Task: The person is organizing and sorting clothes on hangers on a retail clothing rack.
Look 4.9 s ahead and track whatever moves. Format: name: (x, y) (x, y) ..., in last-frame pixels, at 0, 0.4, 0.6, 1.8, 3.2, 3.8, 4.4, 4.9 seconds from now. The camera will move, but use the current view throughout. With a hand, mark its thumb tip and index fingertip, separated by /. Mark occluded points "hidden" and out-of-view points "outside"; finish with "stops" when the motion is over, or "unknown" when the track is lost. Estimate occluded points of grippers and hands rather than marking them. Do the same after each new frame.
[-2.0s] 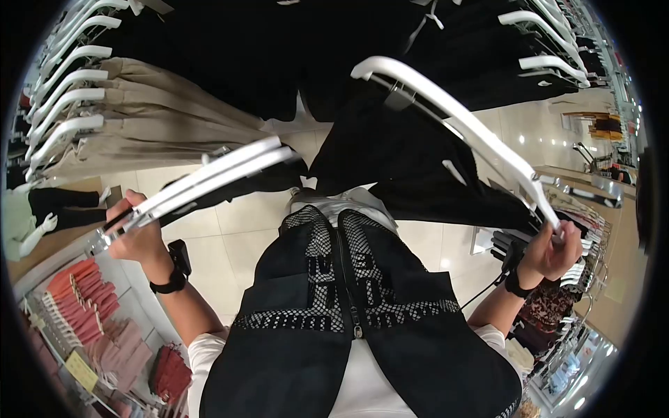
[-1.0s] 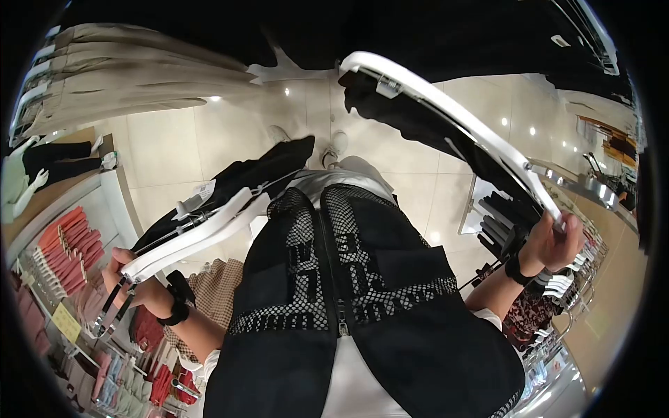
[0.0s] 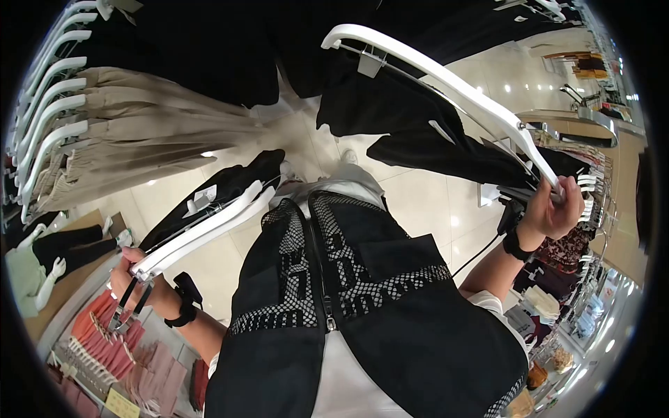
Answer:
black trousers on white hanger: (423, 117) (448, 129) (455, 136) (421, 5) outside stops
black trousers on white hanger: (204, 219) (197, 204) (199, 207) (246, 188) (281, 164) (256, 129) (303, 100) (354, 68)
black trousers on white hanger: (214, 232) (204, 228) (201, 244) (262, 234) (314, 204) (250, 172) (309, 158) (408, 107)
left hand: (122, 242)/(127, 256) (116, 234)/(125, 246) (114, 241)/(125, 256) (154, 226)/(161, 243) (196, 190)/(206, 212) (207, 107)/(188, 140) (220, 116)/(214, 91) (320, 78)/(327, 25)
right hand: (548, 170)/(573, 179) (553, 201)/(575, 211) (560, 207)/(585, 225) (548, 33)/(589, 71) (437, 108)/(414, 22) (367, 152)/(372, 65) (446, 127)/(443, 27) (508, 67)/(495, 24)

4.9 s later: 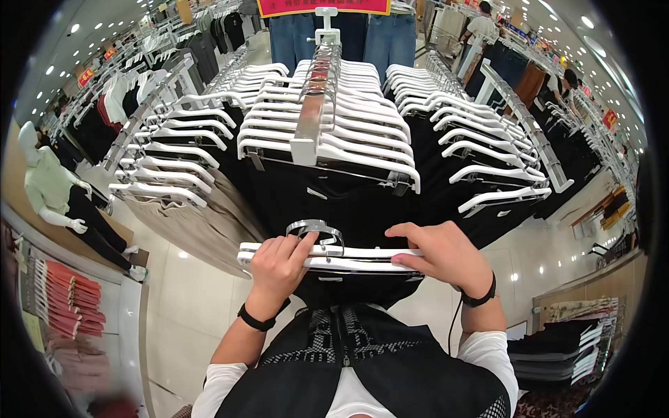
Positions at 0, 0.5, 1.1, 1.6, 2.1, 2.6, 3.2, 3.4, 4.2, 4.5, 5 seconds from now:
black trousers on white hanger: (337, 252) (334, 247) (319, 244) (324, 218) (328, 195) (329, 178) (328, 167) stops
black trousers on white hanger: (334, 274) (336, 268) (317, 270) (308, 282) (306, 275) (310, 253) (321, 212) stops
left hand: (310, 252)/(314, 230) (307, 254)/(307, 228) (287, 253)/(281, 229) (282, 260)/(275, 245) (270, 246)/(262, 241) (286, 213)/(276, 216) (289, 181)/(297, 171) (284, 181)/(290, 158) (247, 233)/(248, 222) (258, 242)/(263, 234) (305, 264)/(313, 257)
right hand: (395, 258)/(393, 233) (391, 242)/(385, 224) (364, 238)/(356, 220) (383, 212)/(388, 187) (402, 190)/(414, 167) (400, 173)/(407, 144) (419, 203)/(424, 178) (403, 203)/(410, 174) (387, 208)/(419, 178) (385, 252)/(419, 219) (416, 269)/(446, 238)

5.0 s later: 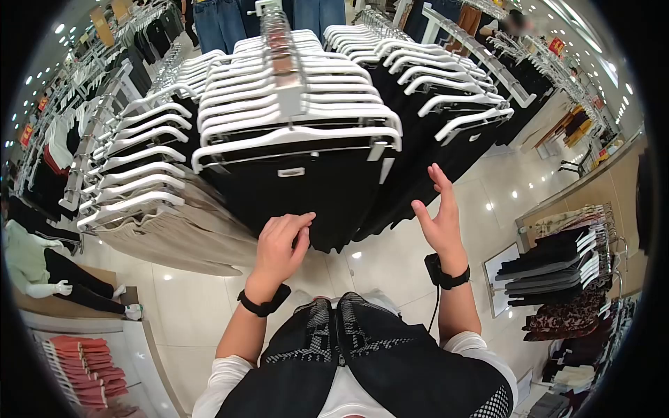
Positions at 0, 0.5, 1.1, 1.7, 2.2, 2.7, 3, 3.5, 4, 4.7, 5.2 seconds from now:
black trousers on white hanger: (474, 136) (474, 136) (474, 136) (474, 136) (474, 136) (487, 128) (481, 133) (484, 129) (498, 112) stops
left hand: (304, 229)/(311, 219) (429, 215)/(436, 199) (436, 158)/(436, 149) (424, 150)/(428, 145) (431, 163)/(415, 156) (466, 189)/(460, 185) (473, 187)/(474, 178) (491, 166)/(491, 152) (516, 104)/(504, 95) (502, 91)/(491, 68) (495, 98)/(486, 75)
right hand: (415, 202)/(434, 166) (494, 219)/(503, 195) (508, 150)/(514, 135) (521, 115)/(509, 105) (520, 121)/(499, 98) (530, 114)/(507, 107) (510, 109)/(502, 103) (503, 110)/(499, 105) (492, 81)/(488, 69) (475, 74)/(471, 62) (471, 69)/(459, 51)

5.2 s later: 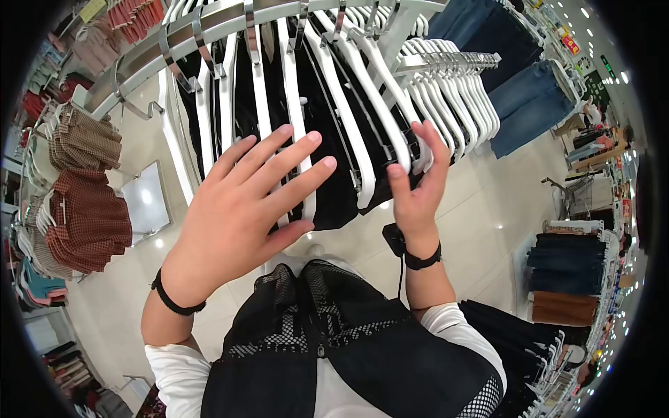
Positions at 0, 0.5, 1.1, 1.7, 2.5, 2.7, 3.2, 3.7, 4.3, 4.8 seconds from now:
black trousers on white hanger: (176, 152) (176, 152) (176, 152) (159, 153) (146, 156) (144, 157) (149, 152) (152, 147) stops
black trousers on white hanger: (206, 125) (204, 123) (181, 138) (165, 159) (165, 159) (165, 159) (165, 159) (169, 156) (159, 159) (169, 157)
black trousers on white hanger: (228, 115) (226, 111) (218, 138) (225, 146) (225, 146) (225, 146) (225, 146) (238, 144) (238, 149) (244, 145)
black trousers on white hanger: (262, 110) (263, 121) (268, 131) (268, 131) (268, 131) (268, 131) (263, 134) (263, 135) (262, 141) (262, 141)
left hand: (293, 226)/(331, 164) (261, 237)/(272, 168) (233, 249)/(214, 188) (203, 290)/(186, 204) (209, 277)/(175, 227) (212, 278)/(183, 223) (220, 259)/(211, 211) (204, 251)/(214, 215) (209, 267)/(203, 227) (221, 280)/(211, 217)
right hand: (386, 163)/(422, 121) (385, 178)/(417, 135) (398, 178)/(427, 132) (356, 205)/(405, 146) (360, 202)/(397, 153) (357, 201)/(393, 156) (280, 237)/(289, 193) (260, 238)/(248, 198) (253, 231)/(235, 212) (274, 229)/(295, 184)

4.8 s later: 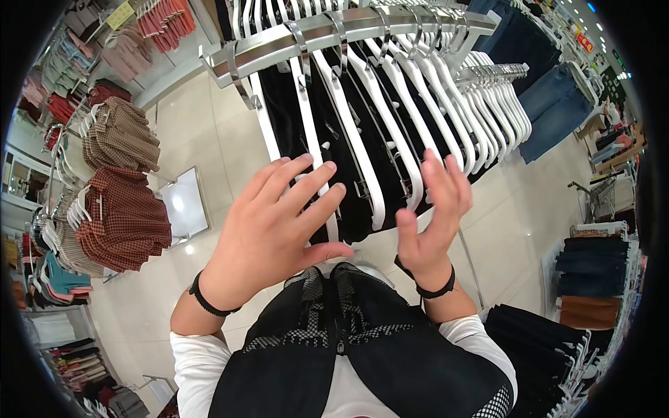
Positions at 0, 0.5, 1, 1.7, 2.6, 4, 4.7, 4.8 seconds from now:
black trousers on white hanger: (266, 125) (266, 125) (266, 125) (266, 125) (266, 125) (266, 125) (277, 151) (260, 152)
black trousers on white hanger: (310, 131) (313, 125) (310, 124) (306, 126) (311, 129) (311, 129) (308, 142) (290, 144)
black trousers on white hanger: (353, 136) (353, 136) (353, 136) (353, 136) (353, 136) (353, 136) (335, 140) (315, 143)
left hand: (336, 253)/(345, 189) (338, 256)/(354, 187) (337, 248)/(348, 188) (329, 241)/(341, 189) (328, 233)/(343, 193) (351, 217)/(338, 177) (361, 212)/(338, 182) (319, 217)/(310, 188)
right hand: (394, 202)/(424, 161) (399, 190)/(415, 164) (430, 175)/(459, 143) (438, 176)/(469, 143) (453, 169)/(479, 144) (463, 166)/(483, 134) (438, 189)/(475, 126) (453, 176)/(483, 126)

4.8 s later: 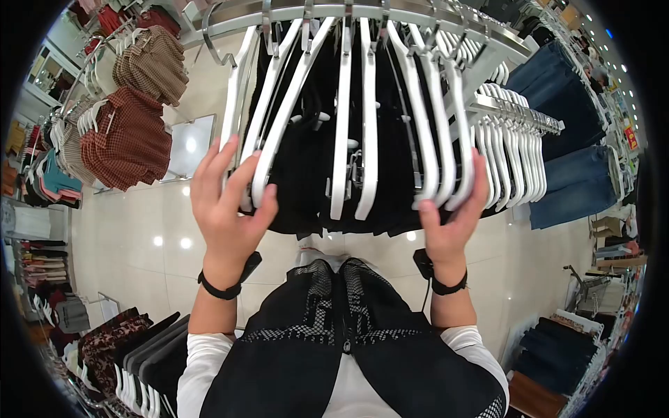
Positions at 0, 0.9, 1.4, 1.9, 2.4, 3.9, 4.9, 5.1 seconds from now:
black trousers on white hanger: (231, 110) (249, 100) (248, 105) (252, 112) (252, 123) hidden hidden hidden
black trousers on white hanger: (258, 110) (293, 107) (288, 109) (284, 111) (285, 122) (229, 109) hidden hidden
black trousers on white hanger: (282, 115) (325, 112) (319, 114) (313, 120) (312, 131) (271, 114) (212, 125) (211, 128)
black trousers on white hanger: (341, 125) (330, 102) (318, 98) (339, 114) (346, 133) (316, 116) (299, 118) (289, 119)
left hand: (260, 188)/(254, 155) (285, 204)/(291, 182) (283, 218)/(282, 182) (332, 234)/(305, 161) (338, 216)/(294, 161) (239, 190)/(231, 166) (189, 185)/(172, 164) (207, 200)/(178, 170)
right hand: (422, 199)/(478, 156) (309, 197)/(362, 148) (291, 208)/(329, 156) (337, 213)/(348, 174) (377, 211)/(383, 179) (307, 203)/(307, 162) (332, 192)/(294, 163) (299, 198)/(291, 159)

